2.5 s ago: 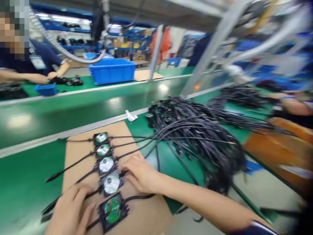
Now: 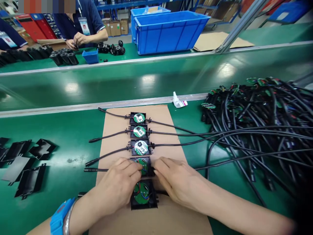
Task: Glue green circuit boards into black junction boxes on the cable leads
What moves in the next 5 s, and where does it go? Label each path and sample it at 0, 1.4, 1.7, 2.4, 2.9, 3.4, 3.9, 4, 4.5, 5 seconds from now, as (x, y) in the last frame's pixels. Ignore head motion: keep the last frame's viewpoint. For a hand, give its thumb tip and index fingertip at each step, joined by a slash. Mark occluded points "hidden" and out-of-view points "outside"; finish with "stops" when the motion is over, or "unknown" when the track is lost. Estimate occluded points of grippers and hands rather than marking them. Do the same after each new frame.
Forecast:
green circuit board with cables in black box: (143, 166) (142, 162) (142, 164) (144, 165) (144, 170) (134, 167) (142, 167) stops
left hand: (136, 177)/(143, 177) (142, 175)/(144, 172) (140, 182)/(151, 169) (134, 181)/(150, 167) (134, 176)/(147, 170) (126, 166)/(129, 169) (123, 147)/(125, 148) (124, 147)/(126, 149) (130, 145)/(131, 148) (124, 146)/(129, 147)

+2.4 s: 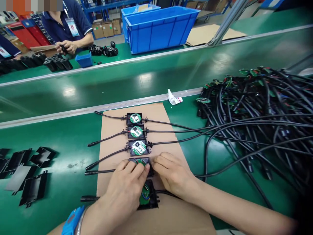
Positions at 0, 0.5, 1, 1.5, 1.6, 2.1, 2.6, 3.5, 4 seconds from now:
green circuit board with cables in black box: (142, 166) (142, 169) (133, 168) (141, 171) stops
left hand: (134, 183)/(149, 167) (133, 178)/(145, 170) (125, 168)/(128, 171) (121, 150)/(123, 151) (121, 150)/(124, 151) (127, 147)/(129, 150) (122, 148)/(127, 149) (130, 156)/(137, 151) (134, 154)/(140, 158)
right hand: (158, 167)/(157, 176) (158, 167)/(152, 169) (129, 185)/(133, 182) (160, 146)/(156, 145) (162, 150)/(157, 150) (154, 155)/(149, 157) (145, 154)/(142, 153) (155, 156)/(151, 153) (152, 150)/(153, 156)

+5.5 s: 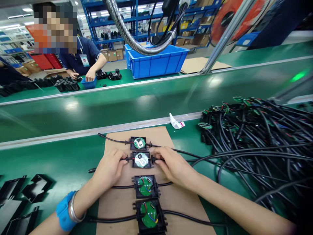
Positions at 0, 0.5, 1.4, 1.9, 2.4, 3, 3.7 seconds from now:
left hand: (123, 158)/(124, 159) (132, 157)/(132, 159) (123, 157)/(129, 157) unknown
right hand: (160, 159)/(153, 154) (161, 167)/(157, 167) (150, 163)/(148, 162) (160, 158)/(156, 164) (155, 173)/(156, 173) (154, 160)/(153, 163) (154, 158)/(152, 157)

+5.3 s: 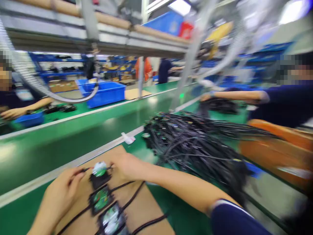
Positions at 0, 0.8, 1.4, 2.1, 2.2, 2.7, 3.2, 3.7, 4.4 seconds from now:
green circuit board with cables in black box: (100, 171) (97, 180) (96, 179) (100, 177) (99, 177) (100, 177) (101, 176) (101, 177) (94, 181)
left hand: (80, 175)/(82, 173) (86, 181)/(89, 180) (82, 188)/(87, 186) (90, 185)/(95, 178) (94, 186)/(98, 184) (95, 187)/(100, 185) (92, 192)/(102, 177) (91, 192)/(103, 176) (78, 189)/(82, 188)
right hand: (115, 172)/(112, 171) (104, 175)/(101, 177) (102, 177)/(103, 179) (110, 175)/(101, 176) (112, 172)/(107, 175) (108, 171)/(108, 176) (110, 173)/(107, 178) (106, 170)/(107, 174) (97, 179)/(95, 181)

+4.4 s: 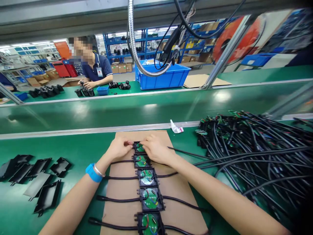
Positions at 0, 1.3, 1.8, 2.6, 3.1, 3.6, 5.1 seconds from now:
green circuit board with cables in black box: (139, 148) (141, 152) (117, 105) (74, 112) stops
empty black junction box: (48, 196) (48, 196) (48, 196) (48, 196) (30, 196) (39, 213) (84, 181)
empty black junction box: (61, 167) (61, 167) (57, 173) (50, 183) (65, 185) (65, 185) (76, 174)
empty black junction box: hidden hidden hidden hidden (45, 167) (94, 154) (72, 162)
pair of empty black junction boxes: hidden hidden hidden hidden (10, 180) (10, 180) (26, 176)
left hand: (130, 146)/(131, 147) (118, 168)/(117, 162) (104, 114)/(102, 109) (34, 187)/(33, 177) (11, 205)/(28, 196) (21, 206)/(33, 209) (39, 173)/(35, 168)
right hand: (144, 146)/(142, 147) (195, 161)/(183, 157) unknown

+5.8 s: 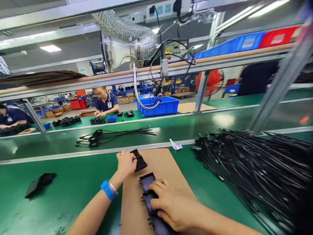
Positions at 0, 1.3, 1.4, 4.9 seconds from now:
empty black junction box: (148, 183) (155, 184) (155, 184) hidden
pair of empty black junction boxes: (138, 161) (150, 166) (150, 167) (151, 162)
white glue tube: (175, 146) (179, 148) (178, 148) (185, 149)
left hand: (134, 161)/(134, 162) (148, 164)/(148, 163) (148, 165)/(148, 164) (132, 206)/(142, 185)
right hand: (158, 215)/(156, 213) (175, 146)/(174, 144) (174, 145)/(174, 144) (206, 147)/(208, 150)

